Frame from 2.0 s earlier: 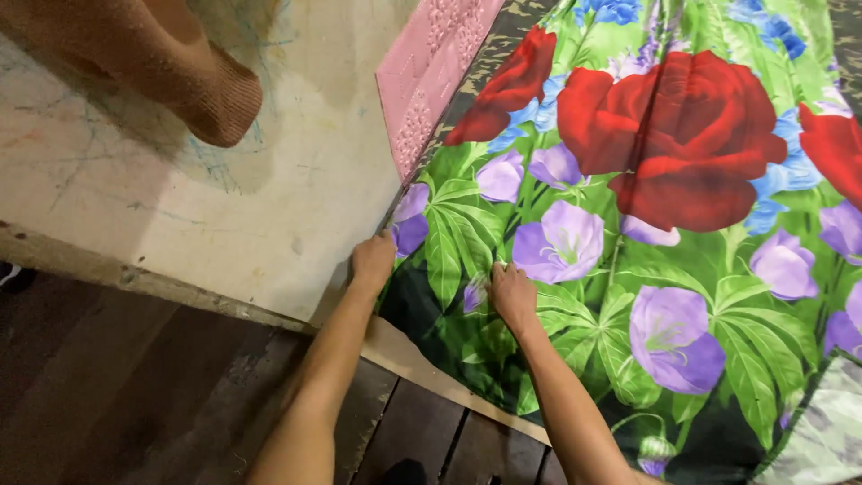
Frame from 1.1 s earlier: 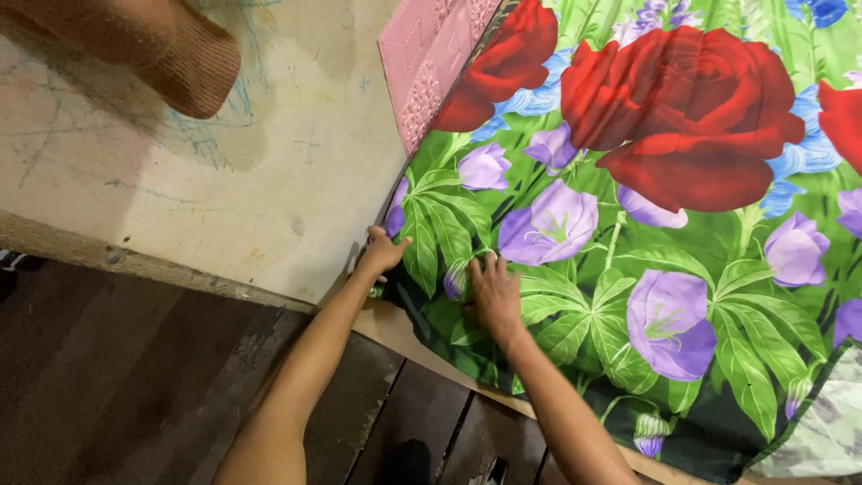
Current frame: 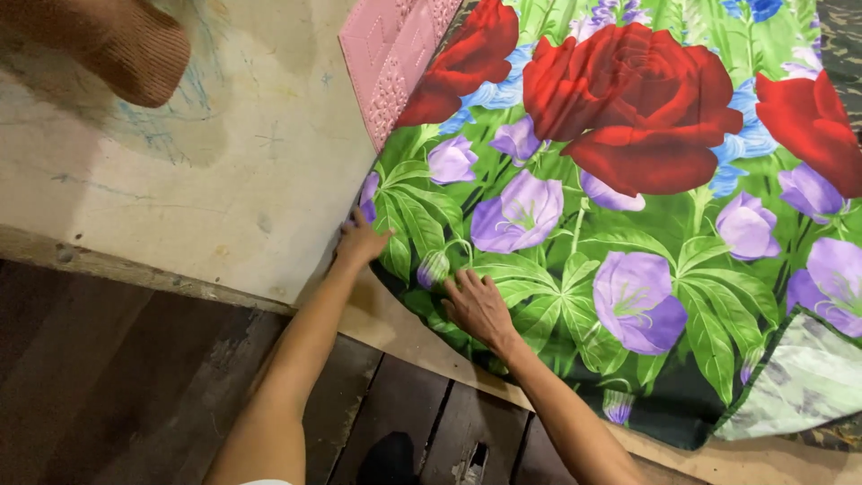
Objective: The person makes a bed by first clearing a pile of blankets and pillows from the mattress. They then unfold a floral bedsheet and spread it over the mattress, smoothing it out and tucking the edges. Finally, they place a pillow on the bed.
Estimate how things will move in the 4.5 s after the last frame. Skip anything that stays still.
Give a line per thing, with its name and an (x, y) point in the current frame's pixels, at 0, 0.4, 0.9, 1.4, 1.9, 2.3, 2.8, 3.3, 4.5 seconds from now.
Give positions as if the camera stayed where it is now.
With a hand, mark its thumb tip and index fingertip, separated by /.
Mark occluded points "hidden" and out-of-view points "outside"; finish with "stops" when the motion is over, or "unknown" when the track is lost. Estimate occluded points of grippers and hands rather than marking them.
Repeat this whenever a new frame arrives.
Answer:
green floral bedsheet: (613, 175) (617, 172) (606, 163) (645, 175) (702, 191) (679, 194) (659, 187) (647, 188) (652, 200)
left hand: (393, 227)/(360, 210) (491, 249)/(490, 230) (635, 298)/(633, 278) (745, 399)/(734, 369) (825, 467)/(837, 461) (782, 468)/(808, 462) (728, 431)/(760, 418) (726, 426)/(735, 414) (750, 392)/(719, 396)
right hand: (448, 302)/(451, 285) (582, 286)/(579, 274) (833, 398)/(848, 395) outside outside outside (853, 453)/(844, 461) outside outside

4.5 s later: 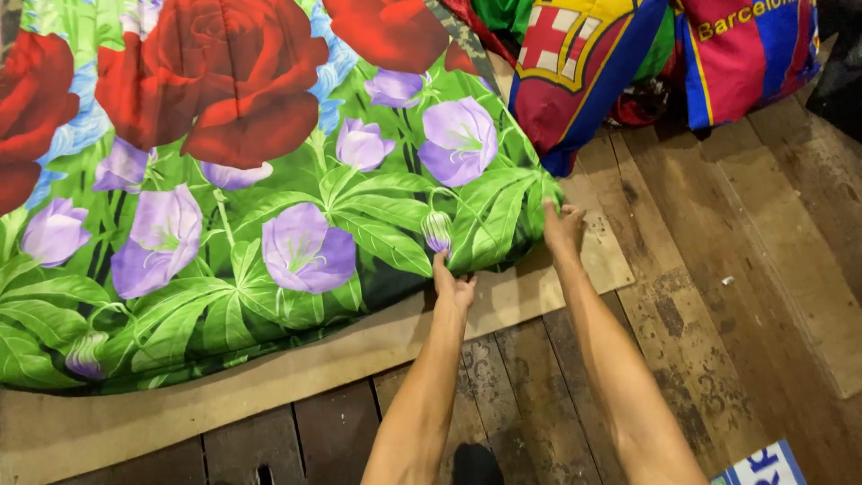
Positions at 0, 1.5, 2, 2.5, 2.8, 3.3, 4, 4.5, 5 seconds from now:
green floral bedsheet: (236, 148) (273, 157) (257, 154) (260, 151) (266, 147) (256, 85) stops
left hand: (447, 244)/(451, 258) (180, 334)/(177, 359) (96, 337)/(144, 366) (38, 353)/(83, 366) (98, 338)/(87, 370) (273, 286)/(249, 260) (199, 162)/(166, 120) unknown
right hand: (542, 199)/(562, 209) (293, 329)/(257, 317) (270, 333)/(257, 331) (272, 332)/(262, 323) (281, 335)/(242, 332) (390, 258)/(386, 226) (415, 51)/(428, 28) unknown

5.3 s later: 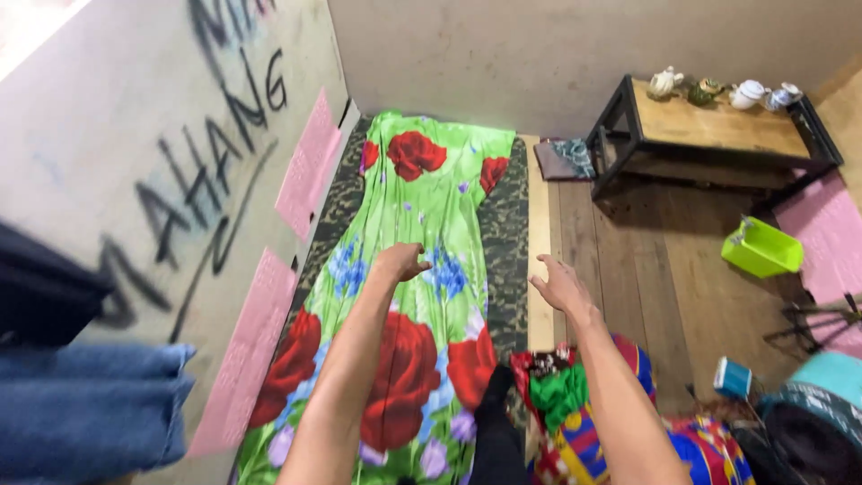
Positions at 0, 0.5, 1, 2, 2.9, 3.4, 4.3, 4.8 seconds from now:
green floral bedsheet: (395, 290) (395, 290) (395, 290) (395, 290) (395, 290) (399, 244) (383, 217) (382, 220)
left hand: (430, 263)/(421, 252) (472, 161)/(460, 159) (477, 105)/(467, 109) (425, 90)/(417, 99) (376, 174)/(371, 179) (370, 190)/(362, 194) (339, 186)/(329, 182) (345, 175)/(336, 170)
right hand: (533, 275)/(539, 257) (578, 143)/(579, 135) (568, 83)/(568, 77) (449, 25)/(444, 27) (381, 105)/(378, 107) (369, 146)/(362, 148) (359, 127)/(350, 125) (371, 117)/(372, 115)

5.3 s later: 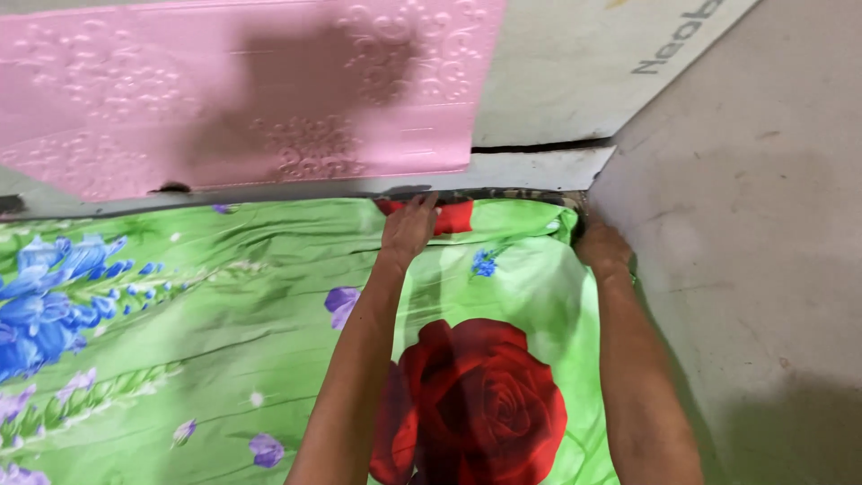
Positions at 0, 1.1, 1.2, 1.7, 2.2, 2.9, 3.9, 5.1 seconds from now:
green floral bedsheet: (249, 357) (255, 339) (257, 339) (258, 345) (266, 342) (259, 344) (261, 340) (186, 352)
left hand: (436, 212)/(437, 195) (446, 214)/(440, 195) (445, 225)/(441, 194) (445, 230)/(433, 194) (447, 240)/(439, 187) (452, 239)/(435, 204) (443, 208)/(427, 185) (308, 214)/(286, 196)
right hand: (585, 234)/(595, 212) (599, 195)/(601, 188) (584, 192)/(588, 180) (541, 208)/(552, 191) (548, 201)/(552, 209) (552, 180)/(561, 161) (560, 207)/(564, 192) (318, 209)/(353, 191)

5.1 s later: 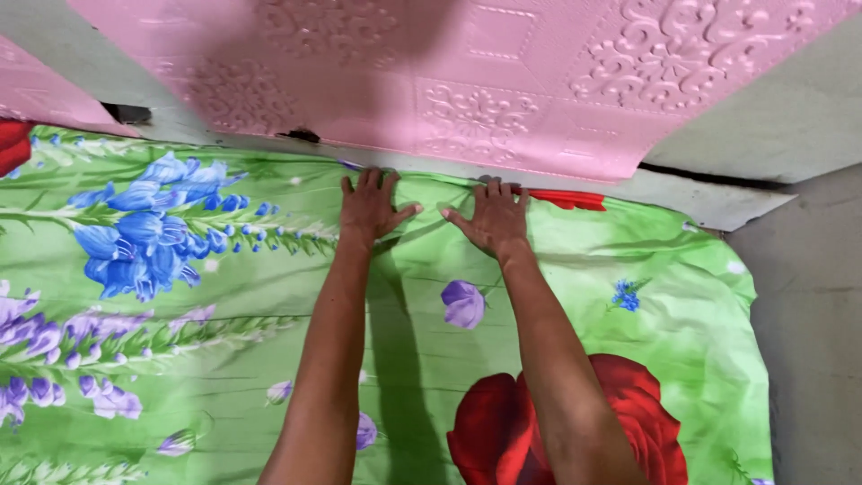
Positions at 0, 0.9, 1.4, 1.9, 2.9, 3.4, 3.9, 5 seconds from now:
green floral bedsheet: (263, 330) (368, 340) (368, 340) (368, 340) (368, 340) (134, 350) (182, 359) (130, 461)
left hand: (419, 208)/(395, 181) (457, 257)/(427, 212) (620, 399)/(609, 346) (636, 449)/(629, 395) outside outside outside outside
right hand: (442, 210)/(476, 194) (539, 289)/(574, 257) (665, 478)/(705, 455) outside outside outside outside outside

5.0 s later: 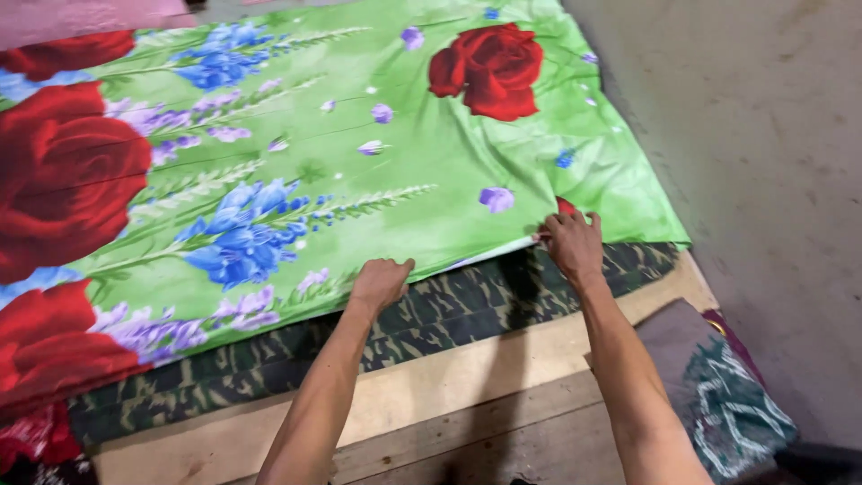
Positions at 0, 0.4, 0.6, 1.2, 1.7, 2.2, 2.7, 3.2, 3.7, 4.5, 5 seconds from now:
green floral bedsheet: (263, 162) (278, 160) (273, 154) (290, 145) (335, 141) (342, 139) (348, 137) (340, 138) (314, 143) (290, 143) (267, 138)
left hand: (405, 290)/(409, 264) (465, 283)/(469, 272) (456, 285)/(456, 280) (477, 279)/(475, 266) (528, 276)/(523, 261) (525, 282)/(526, 281) (535, 293)/(528, 292) (529, 297)/(528, 296) (544, 329)/(539, 316) (325, 286)/(329, 280) (266, 324)/(270, 323)
right hand: (552, 239)/(549, 229) (601, 234)/(599, 231) (610, 246)/(607, 238) (640, 258)/(640, 262) (677, 240)/(671, 238) (674, 237)/(665, 229) (722, 240)/(714, 251) (672, 254)/(656, 250) (681, 256)/(674, 259) (428, 253)/(420, 245) (368, 282)/(371, 270)

